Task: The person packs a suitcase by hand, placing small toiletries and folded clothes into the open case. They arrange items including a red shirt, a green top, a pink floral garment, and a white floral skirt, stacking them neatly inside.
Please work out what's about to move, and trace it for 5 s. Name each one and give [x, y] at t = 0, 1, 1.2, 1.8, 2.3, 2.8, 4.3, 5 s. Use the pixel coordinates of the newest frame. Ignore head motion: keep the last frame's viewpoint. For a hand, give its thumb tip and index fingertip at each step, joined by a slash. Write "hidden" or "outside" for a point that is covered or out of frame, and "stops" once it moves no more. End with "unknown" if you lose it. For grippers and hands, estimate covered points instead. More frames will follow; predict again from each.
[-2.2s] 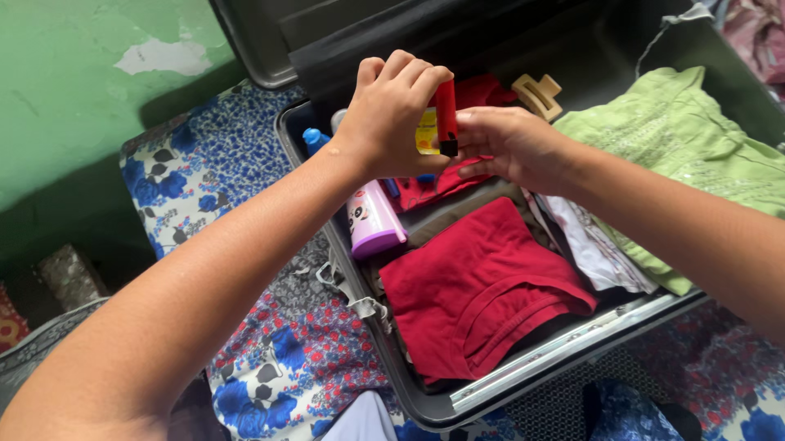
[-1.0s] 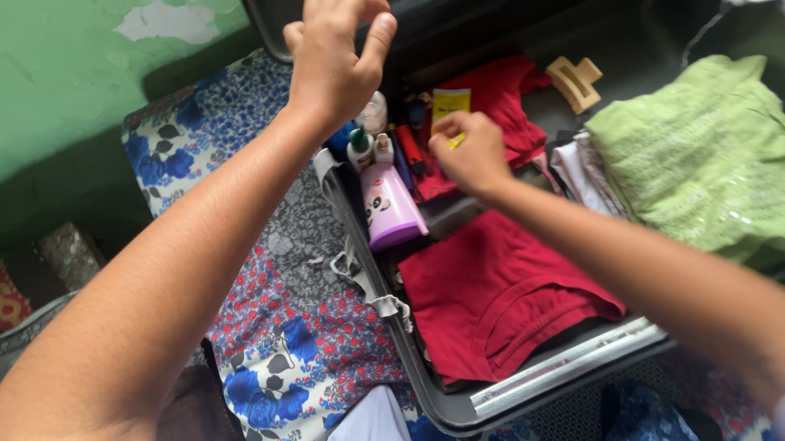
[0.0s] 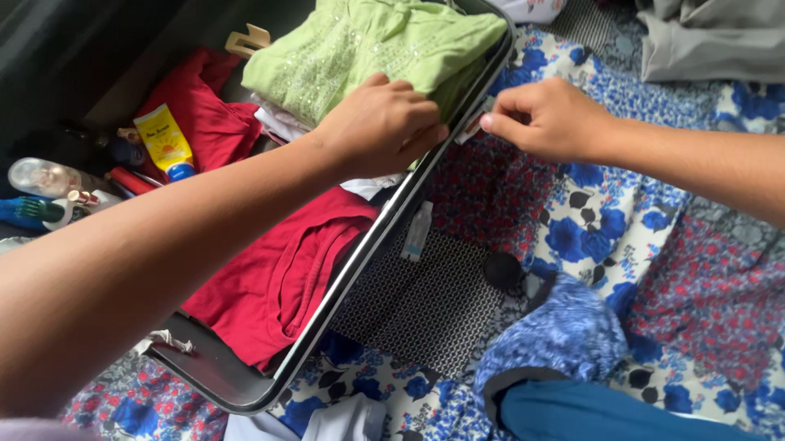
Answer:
small round jar with black lid: [502, 269] [484, 86] outside outside outside [61, 74] [148, 161] [148, 161]
left hand: [442, 136]/[415, 134] [470, 140]/[435, 43] [428, 23]/[396, 6] [104, 0]/[180, 19] outside outside [68, 138]/[73, 141] [398, 57]/[383, 72]
right hand: [487, 124]/[501, 126] [509, 55]/[462, 79] outside/[415, 14] outside outside/[6, 84] [82, 63]/[94, 64] [184, 114]/[190, 109] outside

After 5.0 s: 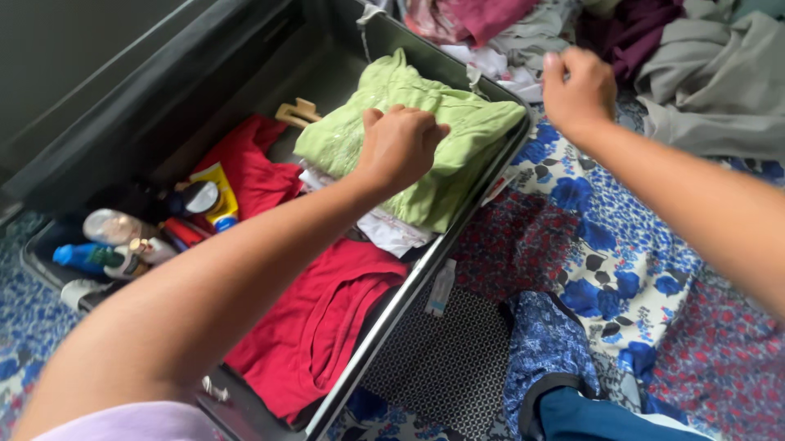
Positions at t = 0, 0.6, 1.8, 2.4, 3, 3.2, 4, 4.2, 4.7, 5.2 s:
small white tube with red label: [495, 189] [508, 197] [273, 167] [172, 201] [147, 173] [162, 186] [162, 183] [163, 170] [96, 165] [98, 196]
left hand: [447, 130]/[432, 141] [461, 176]/[460, 128] [281, 177]/[275, 155] [164, 182]/[193, 198] [179, 176]/[177, 170] [204, 176]/[197, 170] [221, 141]/[245, 163] [221, 129]/[239, 141] [204, 128]/[207, 115] [189, 153]/[182, 148]
right hand: [548, 53]/[556, 67] [514, 207]/[506, 189] [298, 169]/[299, 164] [215, 191]/[230, 197] [204, 142]/[224, 169] [202, 148]/[246, 174] [215, 135]/[211, 132] [206, 118]/[240, 140] [235, 103]/[213, 84] [248, 105]/[234, 107]

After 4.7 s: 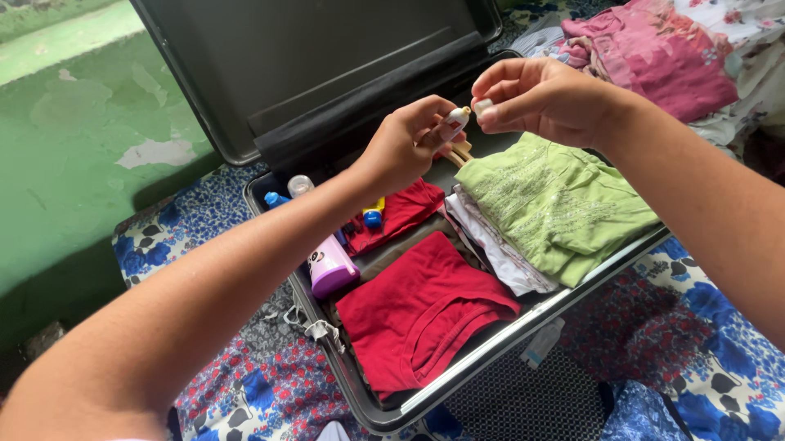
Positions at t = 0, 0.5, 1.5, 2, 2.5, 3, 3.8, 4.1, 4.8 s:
small white tube with red label: [451, 123] [474, 140] [465, 122] [475, 132] [443, 158] [447, 126] [467, 120] [472, 130] [449, 152]
left hand: [462, 124]/[465, 116] [468, 137]/[469, 131] [467, 121]/[469, 126] [468, 131]/[472, 133] [459, 111]/[455, 149] [452, 106]/[438, 139] [473, 116]/[472, 119] [480, 132]/[473, 128] [469, 126]/[473, 146]
right hand: [494, 114]/[480, 96] [523, 118]/[504, 116] [512, 110]/[494, 112] [517, 104]/[500, 107] [514, 109]/[499, 114] [513, 114]/[497, 117] [491, 115]/[478, 96] [487, 97]/[495, 140] [488, 124]/[482, 115]

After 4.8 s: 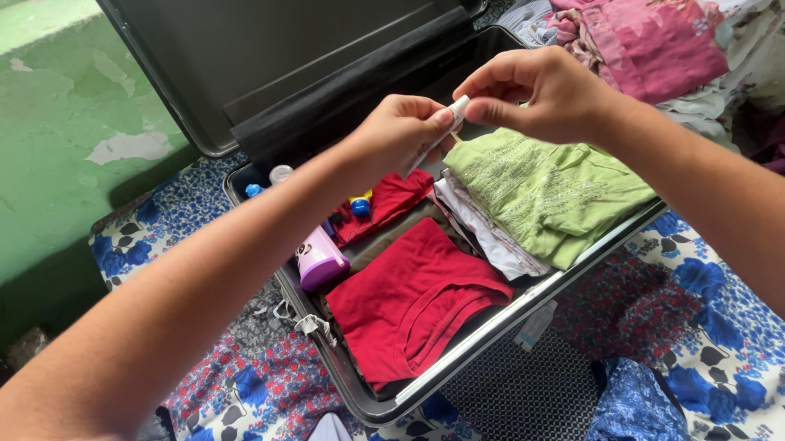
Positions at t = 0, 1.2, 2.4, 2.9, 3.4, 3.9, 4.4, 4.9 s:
small white tube with red label: [432, 140] [385, 226] hidden [376, 252] stops
small blue and white tube: [536, 325] [536, 325] [536, 325] [536, 325] [607, 348] [683, 248] [522, 177] [434, 146]
left hand: [453, 112]/[459, 132] [354, 206]/[350, 212] [502, 223]/[481, 232] [592, 321]/[586, 321] [578, 326]/[582, 317] [616, 239]/[612, 237] [492, 143]/[488, 148] [416, 99]/[407, 141]
right hand: [472, 109]/[466, 99] [404, 204]/[404, 201] [518, 192]/[534, 202] [668, 230]/[689, 250] [693, 249]/[705, 262] [671, 270]/[652, 276] [493, 176]/[482, 187] [438, 163]/[431, 160]

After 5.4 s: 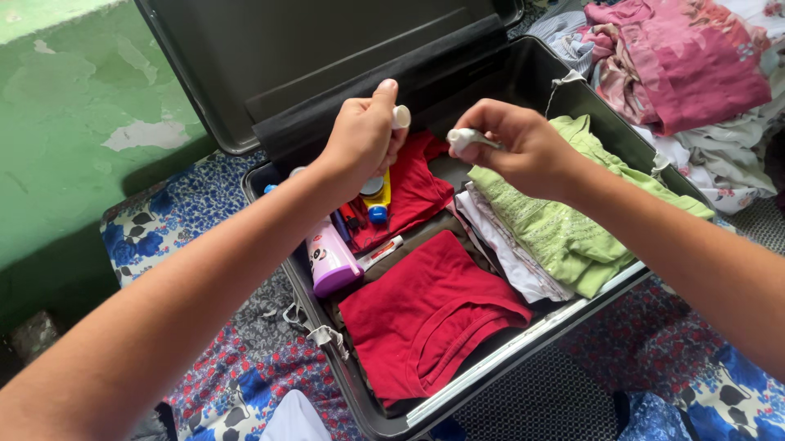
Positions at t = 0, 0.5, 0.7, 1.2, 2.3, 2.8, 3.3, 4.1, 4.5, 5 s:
small blue and white tube: [472, 140] [483, 157] [484, 155] [483, 155] [486, 147] [492, 160] [490, 139] [497, 137] [503, 131] [503, 128]
left hand: [393, 79]/[401, 134] [440, 84]/[439, 146] [448, 84]/[452, 147] [446, 92]/[448, 151] [438, 105]/[441, 155] [442, 95]/[448, 131] [436, 87]/[434, 103] [479, 158]/[490, 98] [476, 155]/[485, 106] [483, 143]/[481, 103]
right hand: [462, 152]/[458, 143] [473, 163]/[478, 160] [471, 159]/[477, 156] [477, 161]/[484, 158] [480, 151]/[490, 152] [495, 140]/[474, 142] [480, 160]/[470, 152] [476, 145]/[479, 131] [481, 139]/[483, 125] [484, 134]/[478, 125]

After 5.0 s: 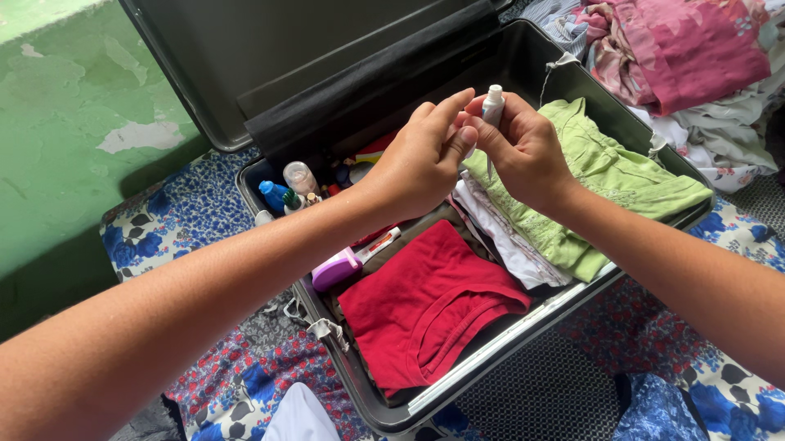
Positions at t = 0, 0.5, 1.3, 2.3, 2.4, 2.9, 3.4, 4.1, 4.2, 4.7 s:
small blue and white tube: [492, 115] [482, 127] [455, 152] [412, 189] [410, 192] [400, 219] [385, 213] [375, 256] [377, 258] [370, 253]
left hand: [474, 131]/[470, 90] [449, 108]/[438, 63] [417, 154]/[422, 66] [403, 160]/[394, 129] [401, 162]/[395, 134] [389, 176]/[388, 147] [373, 175]/[363, 155] [338, 193]/[331, 205] [342, 198]/[334, 212] [365, 187]/[356, 193]
right hand: [475, 122]/[468, 112] [461, 140]/[456, 126] [451, 148]/[445, 140] [399, 174]/[395, 187] [401, 180]/[391, 182] [391, 190]/[385, 201] [375, 190]/[365, 198] [381, 242]/[390, 239] [387, 243]/[397, 237] [399, 236]/[402, 228]

